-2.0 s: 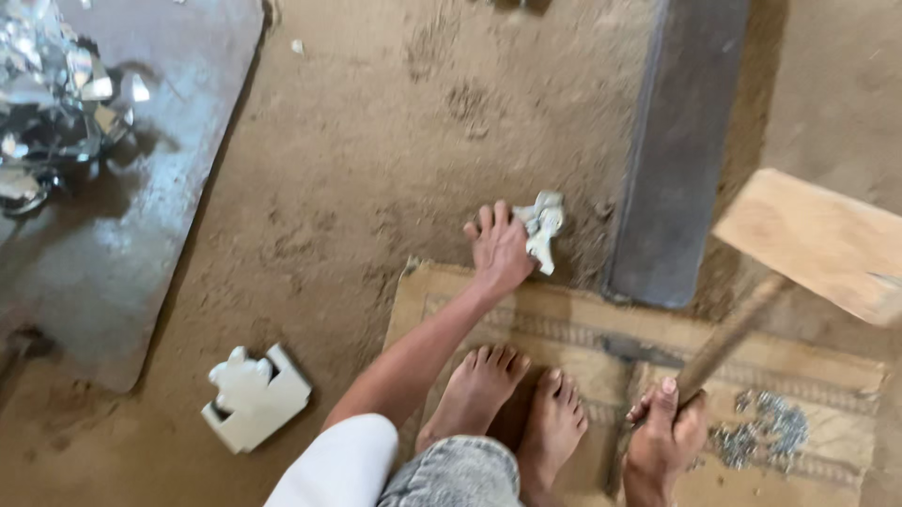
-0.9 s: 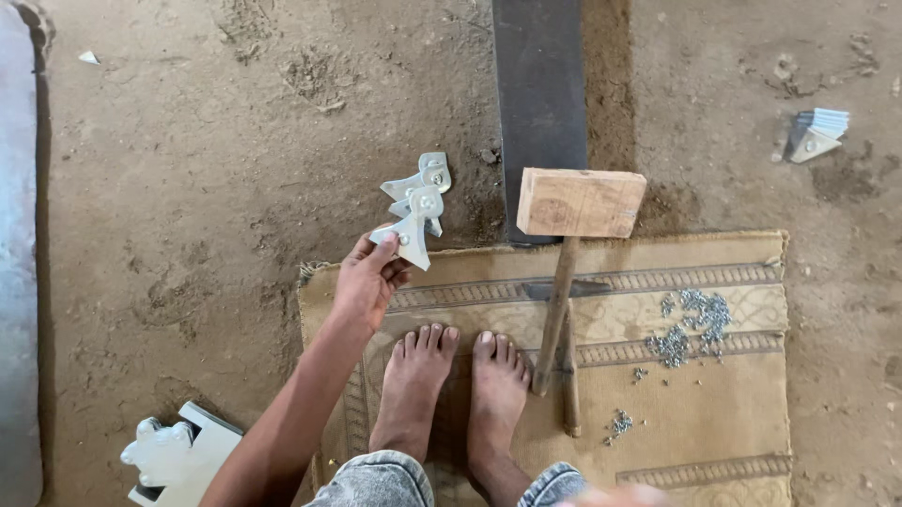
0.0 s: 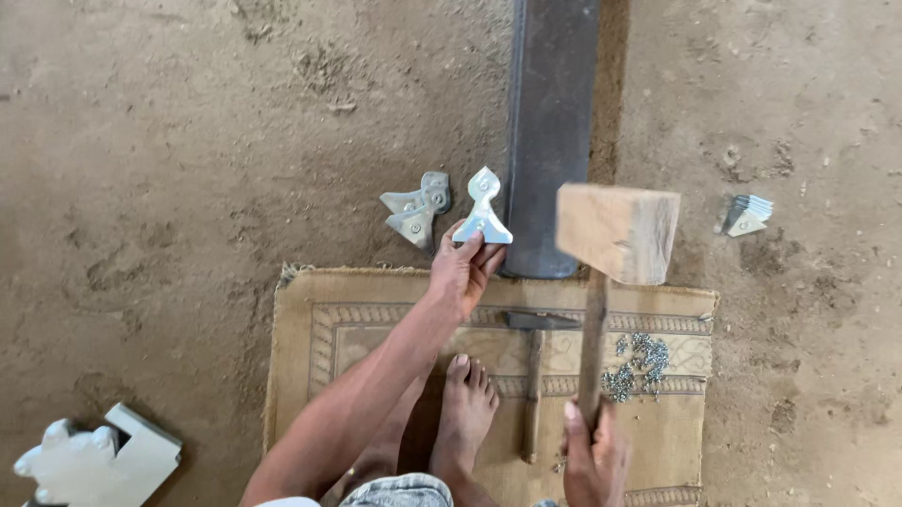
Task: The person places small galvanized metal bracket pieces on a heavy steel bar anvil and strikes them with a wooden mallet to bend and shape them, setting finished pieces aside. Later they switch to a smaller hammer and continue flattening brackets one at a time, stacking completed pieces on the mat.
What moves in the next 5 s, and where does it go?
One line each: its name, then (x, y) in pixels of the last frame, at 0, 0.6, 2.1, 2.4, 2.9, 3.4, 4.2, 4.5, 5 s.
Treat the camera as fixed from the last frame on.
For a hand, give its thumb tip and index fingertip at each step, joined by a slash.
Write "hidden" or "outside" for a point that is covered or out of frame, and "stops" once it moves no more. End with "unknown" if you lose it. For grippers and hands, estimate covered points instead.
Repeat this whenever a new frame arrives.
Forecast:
wooden mallet: (612, 248) (631, 256) (585, 240) (591, 243) (598, 253) (593, 293) (604, 280) (598, 268) (555, 257)
galvanized metal bracket: (483, 213) (502, 242) (505, 250) (506, 207) (508, 208) (517, 213) (505, 273) (511, 276) (494, 280)
left hand: (474, 234)/(467, 221) (492, 226)/(501, 196) (493, 231)/(494, 224) (488, 211)/(480, 196) (491, 217)/(485, 216) (508, 217)/(490, 225) (487, 250)/(494, 240) (489, 264)/(491, 247) (485, 260)/(491, 242)
right hand: (571, 410)/(566, 408) (580, 402)/(581, 403) (574, 386)/(582, 392) (581, 392)/(590, 390) (584, 414)/(589, 410) (582, 432)/(594, 423) (577, 419)/(580, 419) (580, 410)/(585, 399) (588, 397)/(595, 395)

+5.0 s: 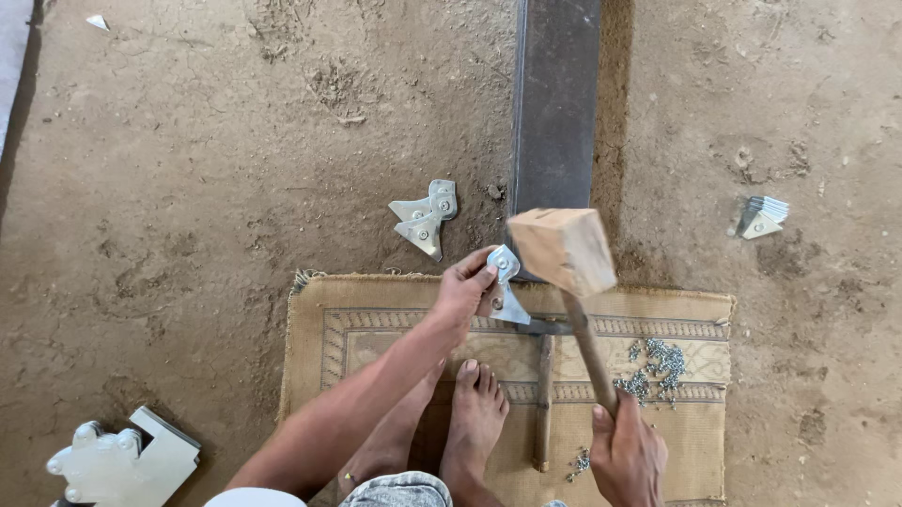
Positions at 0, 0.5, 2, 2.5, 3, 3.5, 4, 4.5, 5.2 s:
wooden mallet: (565, 263) (555, 264) (669, 285) (601, 309) (566, 302) (583, 285) (588, 316) (573, 274) (687, 308)
galvanized metal bracket: (505, 287) (487, 283) (504, 186) (510, 247) (501, 238) (481, 241) (509, 246) (480, 239) (518, 213)
left hand: (495, 268)/(501, 250) (495, 258)/(507, 246) (496, 224)/(481, 193) (499, 264)/(499, 240) (497, 256)/(489, 241) (492, 254)/(477, 252) (503, 262)/(504, 240) (491, 257)/(478, 251) (555, 212)/(577, 180)
right hand: (602, 405)/(611, 404) (601, 402)/(616, 407) (623, 428)/(607, 434) (612, 462)/(618, 454) (604, 444)/(619, 440) (596, 421)/(602, 419) (607, 461)/(617, 457) (597, 423)/(607, 419) (626, 446)/(606, 454)

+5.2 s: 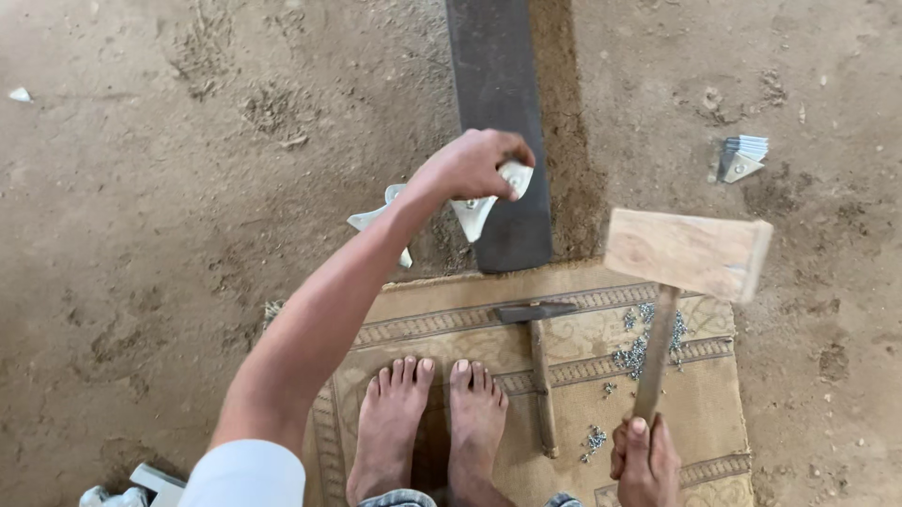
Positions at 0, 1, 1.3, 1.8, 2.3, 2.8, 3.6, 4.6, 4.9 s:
wooden mallet: (681, 265) (519, 144) (553, 237) (583, 235) (560, 157) (592, 154) (553, 218) (595, 147) (609, 200)
galvanized metal bracket: (486, 201) (500, 191) (485, 194) (512, 179) (494, 177) (483, 175) (457, 178) (496, 169) (462, 167)
left hand: (523, 193)/(540, 157) (497, 196)/(484, 178) (489, 195)/(480, 179) (497, 182)/(431, 95) (479, 180)/(433, 85) (463, 180)/(434, 83) (450, 180)/(416, 85) (486, 174)/(427, 91) (452, 162)/(391, 87)
right hand: (640, 415)/(623, 425) (545, 298)/(551, 295) (562, 377)/(569, 368) (582, 388)/(587, 385) (565, 322)/(570, 321) (581, 318)/(577, 327) (553, 350)/(557, 362) (575, 311)/(575, 317) (577, 337)/(580, 347)

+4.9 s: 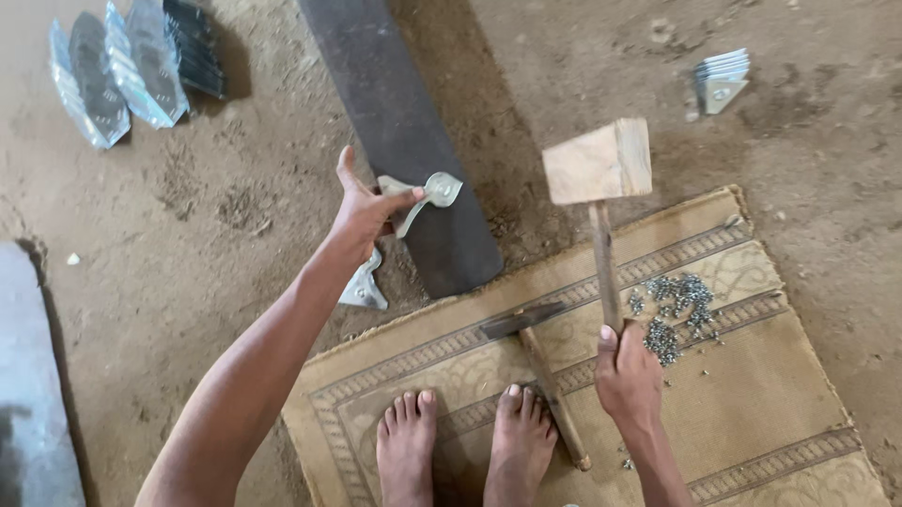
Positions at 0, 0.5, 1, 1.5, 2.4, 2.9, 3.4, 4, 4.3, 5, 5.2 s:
wooden mallet: (598, 173) (597, 213) (615, 222) (637, 219) (502, 217) (574, 193) (551, 204) (513, 212) (627, 167) (525, 175) (608, 192)
galvanized metal bracket: (417, 199) (421, 196) (279, 300) (274, 311) stops
galvanized metal bracket: (364, 283) (364, 283) (364, 283) (370, 274) (413, 240) (390, 233) (412, 231) (403, 236) (401, 250) (456, 272) (460, 269)
left hand: (417, 193)/(346, 145) (422, 196)/(407, 186) (282, 296)/(253, 293) (416, 290)/(382, 261) (450, 245)/(438, 232) (420, 228)/(414, 209) (450, 243)/(453, 240) (442, 245)/(433, 237) (437, 227)/(436, 213) (473, 236)/(484, 229) (475, 240)/(484, 230)
right hand: (604, 327)/(615, 336) (604, 347)/(615, 355) (611, 345)/(608, 363) (632, 341)/(626, 355) (563, 368)/(583, 320) (606, 370)/(635, 329) (591, 380)/(616, 337) (586, 375)/(603, 323) (627, 390)/(666, 337) (596, 370)/(623, 314) (609, 387)/(644, 336)

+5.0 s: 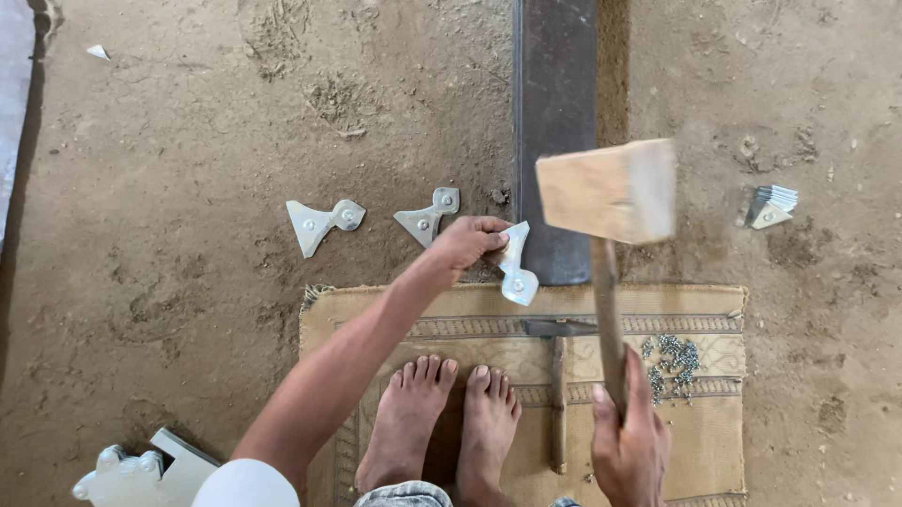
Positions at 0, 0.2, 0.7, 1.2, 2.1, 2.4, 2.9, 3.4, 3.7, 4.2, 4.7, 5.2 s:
wooden mallet: (606, 206) (670, 252) (602, 247) (645, 307) (651, 307) (594, 297) (648, 313) (576, 284) (558, 285) (576, 276) (568, 266) (552, 275)
galvanized metal bracket: (514, 262) (519, 261) (517, 257) (473, 213) (511, 233) (511, 234) (507, 269) (519, 288) (518, 296) (504, 295) (489, 290) (497, 296)
left hand: (511, 234)/(520, 232) (510, 239)/(519, 233) (507, 234)/(516, 226) (461, 230)/(449, 207) (498, 244)/(487, 227) (504, 246)/(490, 237) (490, 250)/(498, 242) (501, 280)/(503, 266) (502, 276)/(504, 257) (499, 272)/(508, 257) stops
right hand: (601, 393)/(636, 354) (604, 411)/(648, 378) (589, 411)/(621, 379) (468, 367)/(480, 347) (602, 420)/(630, 395) (581, 426)/(620, 396) (596, 444)/(622, 421) (591, 423)/(619, 388) (594, 422)/(618, 388) (609, 421)/(633, 383) (615, 418)/(634, 375) (609, 417)/(629, 373)

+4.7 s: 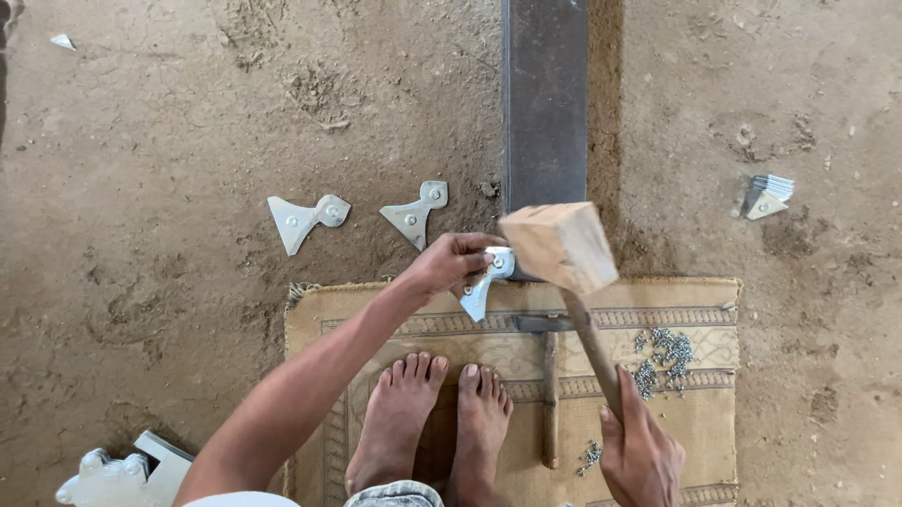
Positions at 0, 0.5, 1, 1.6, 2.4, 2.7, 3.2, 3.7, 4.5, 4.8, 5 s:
wooden mallet: (561, 259) (545, 269) (551, 280) (580, 326) (556, 275) (575, 323) (627, 291) (570, 304) (587, 300) (588, 288) (590, 279)
galvanized metal bracket: (482, 283) (490, 289) (507, 289) (376, 302) (326, 266) (440, 210) (502, 224) (511, 241) (480, 235) stops
left hand: (493, 258)/(507, 246) (491, 259)/(502, 248) (488, 272)/(493, 258) (350, 303)/(348, 275) (340, 305)/(335, 274) (425, 244)/(428, 218) (493, 253)/(493, 228) (496, 266)/(501, 236) (492, 260)/(474, 245) (491, 265)/(469, 254) (487, 266)/(462, 238)
right hand: (608, 412)/(627, 369) (602, 411)/(622, 366) (593, 415)/(616, 377) (450, 363)/(456, 344) (438, 314)/(445, 294) (448, 342)/(455, 321) (633, 442)/(647, 433) (620, 457)/(640, 446) (595, 424)/(616, 416) (590, 417)/(605, 419) (594, 424)/(604, 428)

